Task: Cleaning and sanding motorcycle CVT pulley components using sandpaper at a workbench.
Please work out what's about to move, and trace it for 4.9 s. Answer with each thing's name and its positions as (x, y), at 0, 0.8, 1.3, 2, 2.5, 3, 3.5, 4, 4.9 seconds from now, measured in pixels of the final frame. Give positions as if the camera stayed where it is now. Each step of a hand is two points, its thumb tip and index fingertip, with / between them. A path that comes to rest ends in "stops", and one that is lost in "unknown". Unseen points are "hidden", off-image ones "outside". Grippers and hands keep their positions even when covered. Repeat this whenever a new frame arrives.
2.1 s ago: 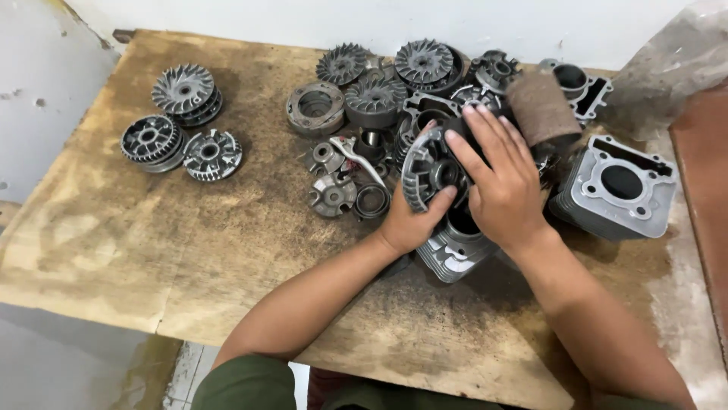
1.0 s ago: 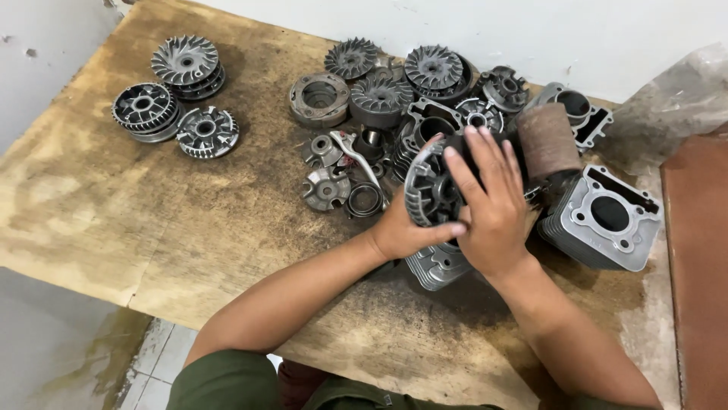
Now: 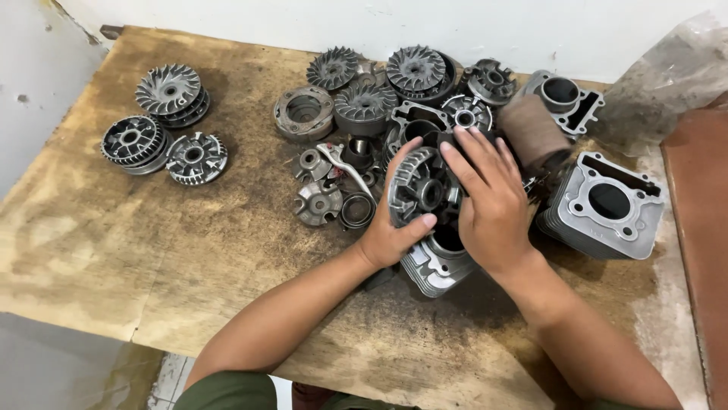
round finned metal CVT pulley: (424, 190) (416, 193) (418, 192) (412, 194) (419, 195) (418, 197) (418, 187) (410, 188) (406, 181)
curled brown and black sandpaper strip: (527, 137) (508, 144) (520, 138) (509, 147) (521, 142) (525, 159) (547, 172) (551, 178) (580, 185)
left hand: (435, 221)/(417, 140) (450, 242)/(418, 140) (422, 217)/(426, 140) (444, 224)/(428, 146) (438, 221)/(425, 147) (437, 228)/(425, 150) (430, 215)/(416, 143) (411, 207)/(418, 177) (389, 184)/(417, 171)
right hand: (479, 177)/(442, 141) (437, 197)/(416, 167) (465, 182)/(427, 159) (451, 195)/(411, 179) (460, 183)/(426, 160) (449, 189)/(419, 164) (460, 182)/(444, 141) (435, 202)/(438, 145) (452, 232)/(442, 162)

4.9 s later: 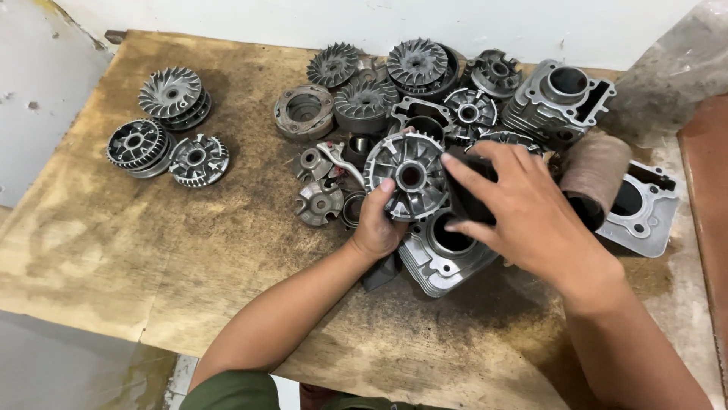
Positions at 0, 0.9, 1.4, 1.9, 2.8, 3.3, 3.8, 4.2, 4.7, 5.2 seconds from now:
round finned metal CVT pulley: (408, 175) (429, 202) (430, 205) (434, 203) (430, 200) (426, 196) (424, 192) (429, 199) (435, 207) (439, 214)
curled brown and black sandpaper strip: (588, 178) (581, 177) (599, 176) (599, 167) (586, 172) (560, 177) (563, 180) (573, 179) (608, 169) (604, 171)
left hand: (390, 179)/(419, 165) (435, 232)/(438, 158) (434, 242)/(434, 153) (441, 230)/(441, 156) (434, 222)/(438, 199) (430, 218)/(433, 192) (428, 216)/(431, 190) (431, 221)/(435, 195) (440, 230)/(440, 165) (443, 237)/(431, 181)
right hand: (455, 228)/(443, 156) (456, 223)/(449, 153) (467, 217)/(462, 148) (479, 204)/(456, 155) (484, 205)/(457, 156) (461, 207)/(455, 148) (467, 206)/(455, 150) (473, 204)/(454, 155) (508, 201)/(476, 154) (496, 205)/(471, 157)

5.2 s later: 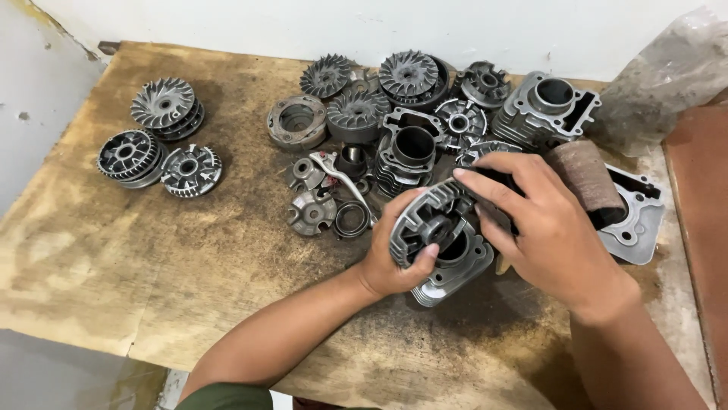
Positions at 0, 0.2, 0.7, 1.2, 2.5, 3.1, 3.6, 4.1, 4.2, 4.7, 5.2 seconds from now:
round finned metal CVT pulley: (429, 224) (433, 217) (412, 196) (414, 189) (412, 192) (412, 181) (413, 172) (411, 166) (414, 157) (411, 170) (421, 202)
curled brown and black sandpaper strip: (584, 182) (583, 186) (578, 192) (592, 163) (590, 141) (547, 153) (551, 154) (575, 144) (565, 147) (577, 148) (559, 152)
left hand: (433, 248)/(421, 193) (436, 238)/(428, 184) (394, 195)/(404, 146) (399, 187)/(401, 140) (383, 174)/(407, 142) (385, 173)/(397, 140) (386, 176)/(386, 131) (399, 178)/(384, 121) (358, 155)/(396, 139) (354, 157)/(408, 143) (374, 177)/(431, 172)
right hand: (483, 215)/(458, 170) (484, 213)/(462, 168) (483, 226)/(464, 166) (491, 224)/(455, 195) (498, 215)/(467, 194) (479, 222)/(434, 215) (484, 205)/(437, 202) (503, 204)/(466, 172) (502, 202)/(467, 167) (517, 195)/(481, 153) (503, 203)/(469, 168)

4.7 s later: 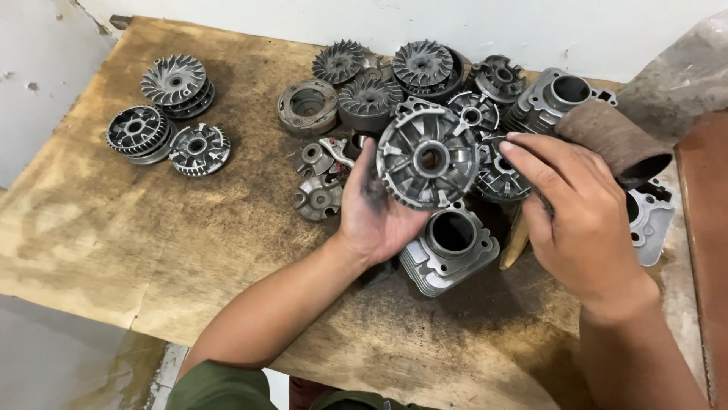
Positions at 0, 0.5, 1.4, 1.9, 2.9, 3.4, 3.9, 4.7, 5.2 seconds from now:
round finned metal CVT pulley: (428, 158) (437, 191) (435, 198) (440, 201) (447, 194) (450, 196) (436, 185) stops
curled brown and black sandpaper strip: (609, 142) (590, 145) (559, 138) (580, 124) (572, 130) (589, 132) (592, 174) (606, 186) (611, 195)
left hand: (370, 141)/(426, 130) (390, 163)/(448, 161) (417, 238)/(463, 165) (435, 249)/(465, 169) (428, 214)/(463, 156) (421, 188)/(463, 149) (444, 206)/(438, 141) (446, 200)/(441, 144) (446, 203)/(434, 143)
right hand: (538, 189)/(506, 143) (524, 196)/(493, 157) (467, 215)/(447, 214) (494, 198)/(471, 187) (477, 196)/(461, 188) (496, 190)/(483, 166) (468, 218)/(452, 190) (489, 225)/(457, 192) (497, 251)/(467, 196)

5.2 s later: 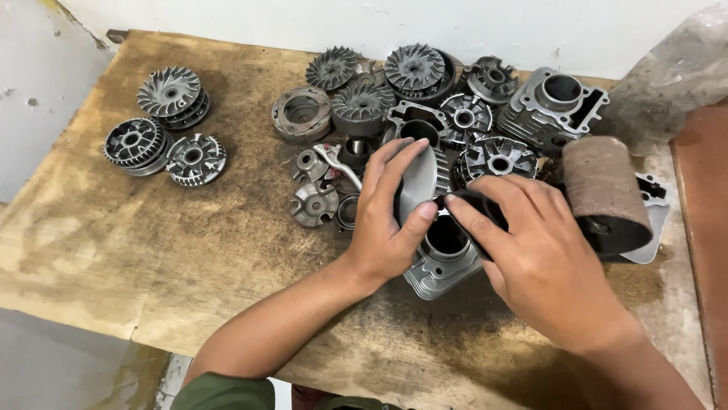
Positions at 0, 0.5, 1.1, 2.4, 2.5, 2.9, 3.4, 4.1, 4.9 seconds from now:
round finned metal CVT pulley: (423, 182) (420, 182) (423, 186) (439, 207) (437, 204) (431, 203) (440, 212) (429, 216) (418, 215)
curled brown and black sandpaper strip: (599, 191) (595, 199) (598, 186) (561, 146) (566, 144) (606, 123) (570, 131) (539, 133) (513, 151)
left hand: (435, 204)/(423, 145) (433, 208)/(419, 144) (407, 220)/(428, 144) (405, 233)/(456, 168) (404, 233)/(453, 165) (409, 218)/(446, 152) (453, 256)/(469, 168) (443, 253)/(465, 172) (433, 251)/(459, 179)
right hand: (489, 251)/(456, 197) (488, 250)/(454, 196) (500, 229)/(474, 180) (454, 238)/(440, 237) (460, 239)/(442, 228) (496, 186)/(479, 183) (478, 203)/(464, 191) (473, 208)/(444, 203) (451, 234)/(420, 236)

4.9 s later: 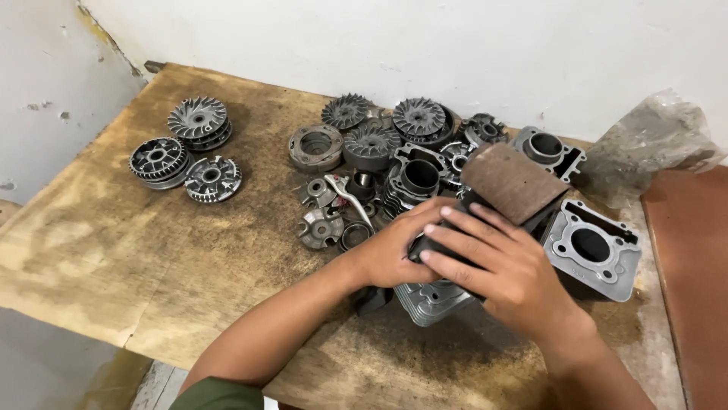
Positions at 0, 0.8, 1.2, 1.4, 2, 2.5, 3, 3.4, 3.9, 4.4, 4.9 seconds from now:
round finned metal CVT pulley: (423, 240) (442, 229) (431, 206) (441, 211) (441, 240) (443, 234) (444, 255) (430, 260) (447, 254) (441, 263) (435, 255)
curled brown and black sandpaper strip: (510, 188) (554, 173) (584, 171) (573, 171) (541, 173) (553, 174) (550, 178) (532, 189) (571, 169) (539, 181) (531, 182)
left hand: (435, 274)/(461, 211) (445, 265)/(468, 194) (416, 196)/(437, 197) (454, 242)/(455, 163) (459, 268)/(461, 204) (455, 273)/(467, 198) (464, 296)/(475, 206) (446, 289)/(476, 213) (450, 296)/(478, 206) (451, 303)/(468, 211) (451, 281)/(462, 207)
right hand: (453, 258)/(426, 257) (496, 223)/(475, 214) (526, 217)/(510, 186) (516, 213)/(498, 185) (474, 239)/(449, 220) (489, 232)/(464, 213) (477, 241)/(457, 233) (458, 273)/(440, 265) (491, 239)/(471, 229) (467, 255)/(451, 242) (465, 250)/(444, 240)

